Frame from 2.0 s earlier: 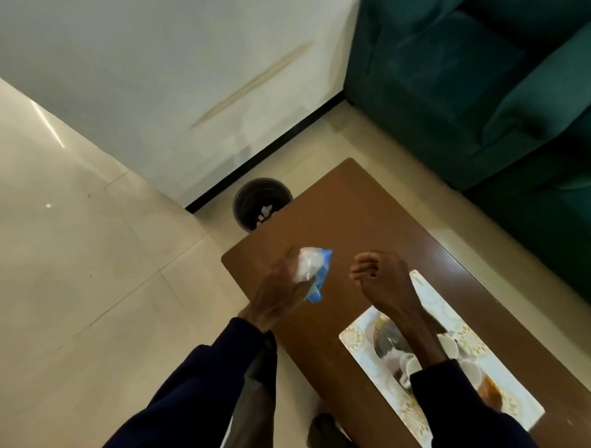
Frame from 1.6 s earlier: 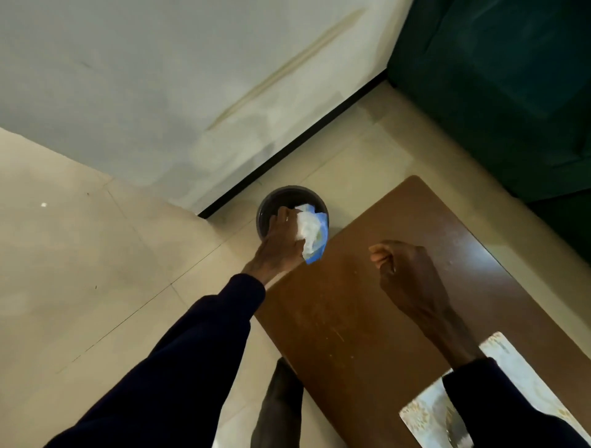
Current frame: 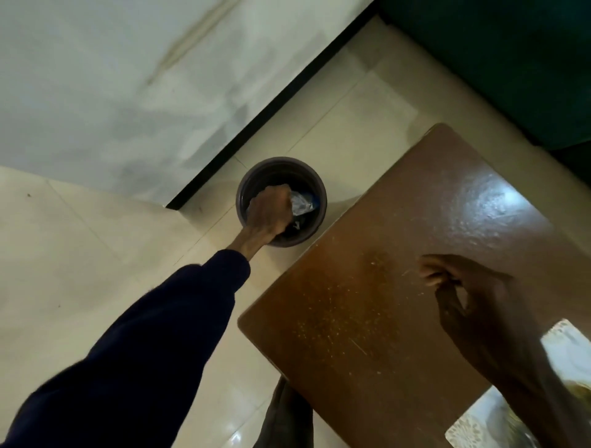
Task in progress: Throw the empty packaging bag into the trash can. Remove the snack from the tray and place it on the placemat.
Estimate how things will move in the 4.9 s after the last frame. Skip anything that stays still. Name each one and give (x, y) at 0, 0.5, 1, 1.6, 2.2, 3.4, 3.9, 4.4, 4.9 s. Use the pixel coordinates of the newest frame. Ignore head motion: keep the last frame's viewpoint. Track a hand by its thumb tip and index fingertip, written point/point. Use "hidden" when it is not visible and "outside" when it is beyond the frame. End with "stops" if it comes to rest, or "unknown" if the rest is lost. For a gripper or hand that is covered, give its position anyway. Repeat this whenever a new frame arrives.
clear zip bag with blue seal: (301, 203) (271, 216) (271, 216) hidden hidden hidden hidden hidden hidden
left hand: (289, 199)/(287, 194) (395, 284)/(375, 283) outside outside outside outside outside outside outside

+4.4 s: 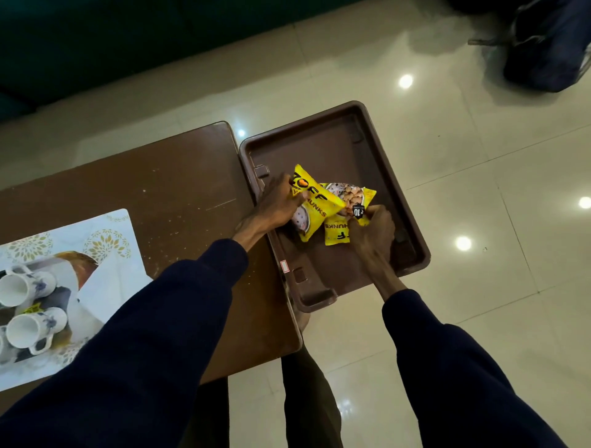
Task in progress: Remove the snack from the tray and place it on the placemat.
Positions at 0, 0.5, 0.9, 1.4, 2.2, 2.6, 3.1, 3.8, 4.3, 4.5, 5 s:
yellow Zoff soya chunks packet: (312, 203) (295, 191) (283, 195) (280, 205) (252, 231) (177, 250) outside outside outside outside outside
yellow Zoff soya chunks packet: (347, 212) (328, 223) (333, 216) (335, 209) (316, 212) (256, 203) (97, 290) (83, 299) (78, 298) (65, 303) (73, 298)
left hand: (307, 192)/(294, 188) (293, 175)/(288, 192) (286, 179)/(278, 191) (283, 192)/(275, 196) (251, 232)/(247, 230) (174, 250)/(177, 248) outside outside outside outside outside
right hand: (352, 218)/(362, 215) (354, 224)/(343, 203) (321, 231)/(352, 206) (337, 220)/(358, 214) (318, 213)/(325, 214) (253, 208)/(270, 205) (99, 297)/(92, 290) (75, 302)/(85, 287) (71, 301)/(87, 269) (65, 309)/(64, 279) (78, 320)/(60, 286)

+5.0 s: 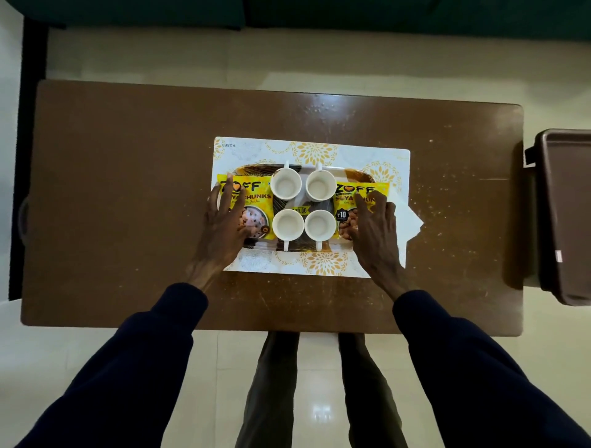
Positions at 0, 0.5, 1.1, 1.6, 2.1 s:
left hand: (252, 226)/(242, 187) (253, 229)/(250, 191) (233, 227)/(243, 192) (259, 231)/(247, 194) (257, 225)/(238, 186)
right hand: (359, 234)/(362, 198) (358, 230)/(361, 199) (370, 230)/(374, 204) (352, 235)/(377, 197) (345, 229)/(367, 192)

